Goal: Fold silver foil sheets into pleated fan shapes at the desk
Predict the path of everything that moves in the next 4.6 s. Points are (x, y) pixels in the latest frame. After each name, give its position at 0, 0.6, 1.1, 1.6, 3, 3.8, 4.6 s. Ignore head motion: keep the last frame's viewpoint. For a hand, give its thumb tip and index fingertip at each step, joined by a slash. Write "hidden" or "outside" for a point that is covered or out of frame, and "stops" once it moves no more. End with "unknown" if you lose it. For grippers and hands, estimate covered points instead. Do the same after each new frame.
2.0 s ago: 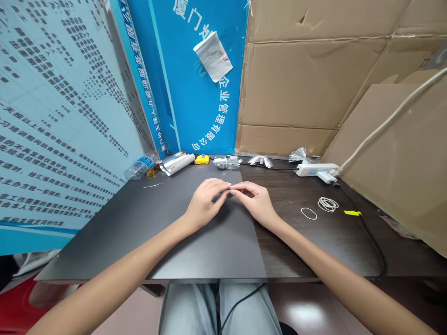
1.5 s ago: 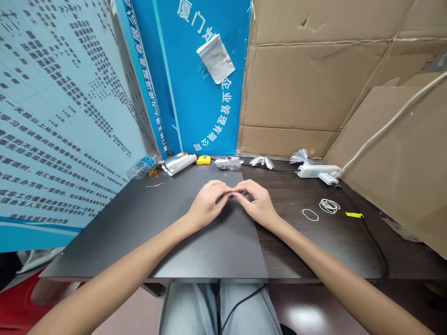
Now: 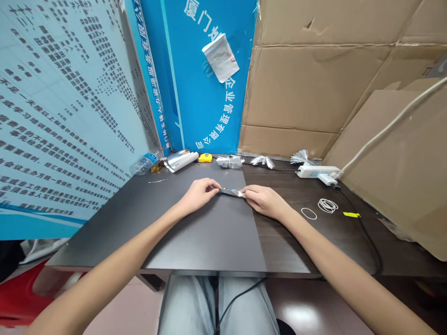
small folded foil strip: (232, 193) (230, 196) (231, 197) (231, 202) (230, 200) (230, 195) (223, 191)
left hand: (219, 190)/(221, 192) (221, 202)/(221, 201) (218, 202)/(223, 204) (220, 206)/(224, 205) (221, 206)/(219, 209) (220, 194)/(217, 194) (224, 209)/(223, 196)
right hand: (248, 197)/(242, 201) (247, 200)/(242, 202) (243, 203)/(240, 204) (245, 205)/(240, 207) (244, 202)/(244, 206) (241, 198)/(240, 197) (229, 204)/(224, 198)

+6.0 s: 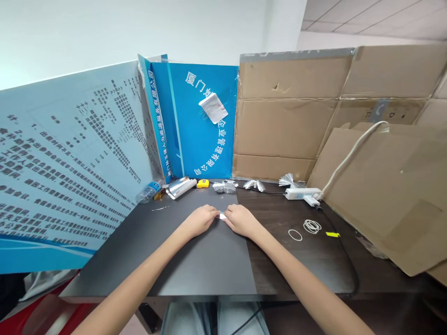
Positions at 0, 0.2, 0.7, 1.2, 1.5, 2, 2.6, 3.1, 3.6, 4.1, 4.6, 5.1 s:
small folded foil strip: (221, 216) (222, 215) (224, 210) (236, 197) (252, 187) (235, 192) (225, 204) (235, 197) (222, 210) hidden hidden hidden
pleated foil bundle: (225, 187) (225, 187) (225, 187) (227, 187) (226, 188) (227, 205) (216, 215) (220, 215) (221, 218) (224, 218) stops
left hand: (215, 217)/(221, 216) (218, 216)/(222, 216) (221, 215)/(225, 211) (226, 193)/(224, 181) (224, 190)/(223, 189) (226, 209)/(223, 207) (219, 202)/(218, 210) (216, 212)/(220, 211) (217, 215)/(218, 211) (219, 216)/(219, 217) (220, 213)/(219, 215) (220, 212)/(219, 218)
right hand: (224, 219)/(226, 219) (224, 219)/(224, 217) (225, 214)/(226, 214) (241, 200)/(240, 203) (254, 190)/(251, 196) (238, 194)/(235, 200) (234, 204)/(227, 200) (239, 197)/(242, 197) (227, 213)/(223, 213) (229, 219)/(230, 219) (228, 218)/(229, 219) (227, 217)/(225, 212)

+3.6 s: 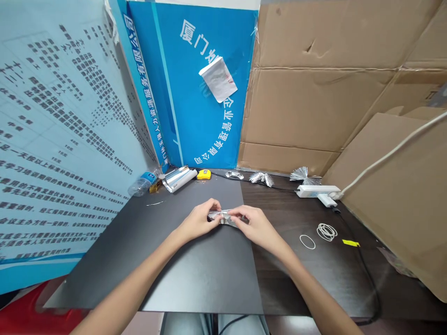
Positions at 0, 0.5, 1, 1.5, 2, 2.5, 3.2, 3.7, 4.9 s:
left hand: (220, 217)/(221, 212) (222, 219)/(222, 220) (223, 214)/(222, 215) (223, 213)/(222, 218) (225, 215)/(222, 221) (213, 202)/(215, 196) (219, 203)/(221, 199) (222, 205)/(227, 207) (221, 214)/(222, 219)
right hand: (231, 218)/(227, 217) (233, 221)/(234, 222) (231, 220)/(233, 221) (230, 218)/(228, 211) (229, 213)/(227, 212) (219, 234)/(222, 209) (226, 245)/(223, 211) (224, 228)/(221, 214) (230, 224)/(226, 215)

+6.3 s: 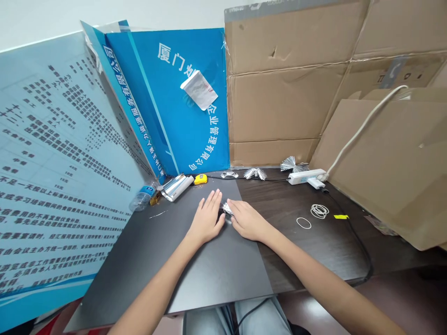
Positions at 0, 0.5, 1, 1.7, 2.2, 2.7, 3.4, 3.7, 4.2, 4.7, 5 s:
pleated foil bundle: (226, 209) (220, 209) (225, 210) (228, 213) (229, 213) (222, 214) (228, 213) (228, 213) (226, 209) (256, 181) (261, 180)
left hand: (223, 214)/(223, 195) (209, 197)/(209, 192) (223, 208)/(221, 198) (216, 218)/(223, 201) (221, 215)/(225, 206) (205, 199)/(209, 193) (219, 221)/(226, 208) (222, 217)/(224, 212) (220, 215)/(217, 197) (182, 195)/(176, 187) (180, 194)/(178, 192)
right hand: (233, 218)/(225, 203) (229, 220)/(222, 207) (229, 218)/(226, 209) (228, 220)/(225, 207) (229, 218)/(225, 210) (229, 220)/(224, 211) (228, 219)/(225, 208) (229, 218)/(225, 212) (231, 211)/(228, 204) (250, 191)/(261, 177) (239, 204)/(247, 185)

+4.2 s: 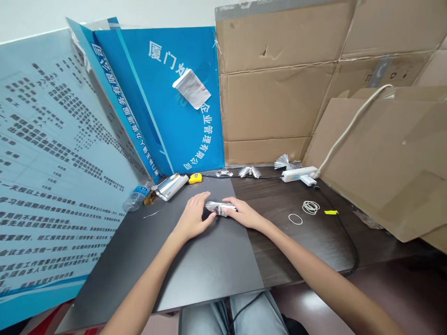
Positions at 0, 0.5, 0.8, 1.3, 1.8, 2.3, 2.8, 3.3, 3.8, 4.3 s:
pleated foil bundle: (220, 207) (250, 179) (255, 179) stops
single curled foil sheet: hidden hidden hidden hidden (207, 211) (202, 204) (193, 201) (220, 212) stops
left hand: (214, 214)/(211, 195) (176, 195)/(170, 187) (174, 194)/(172, 191) (174, 192)/(173, 194) (194, 194)/(192, 193) (201, 202)/(194, 193) (183, 188)/(180, 194) (172, 191)/(171, 192) (183, 188)/(181, 195) (173, 184)/(173, 187)
right hand: (224, 210)/(221, 202) (243, 190)/(254, 176) (233, 202)/(240, 183) (231, 205)/(235, 188) (228, 208)/(232, 186) (228, 208)/(232, 188) (228, 208)/(231, 190) stops

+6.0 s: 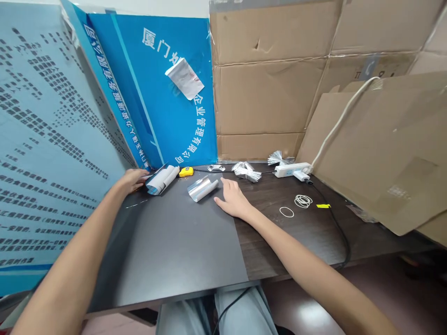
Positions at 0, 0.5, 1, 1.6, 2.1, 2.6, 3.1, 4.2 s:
stack of silver foil sheets: (162, 179) (166, 178) (171, 177) (182, 182) (185, 181) (181, 182) (185, 191) (184, 186)
left hand: (149, 171)/(148, 170) (167, 170)/(161, 170) (163, 176)/(162, 171) (168, 180)/(167, 178) (168, 180)/(168, 180) (178, 187)/(171, 177) (169, 189)/(165, 189) (176, 188)/(169, 181)
right hand: (216, 197)/(220, 180) (153, 178)/(175, 176) unknown

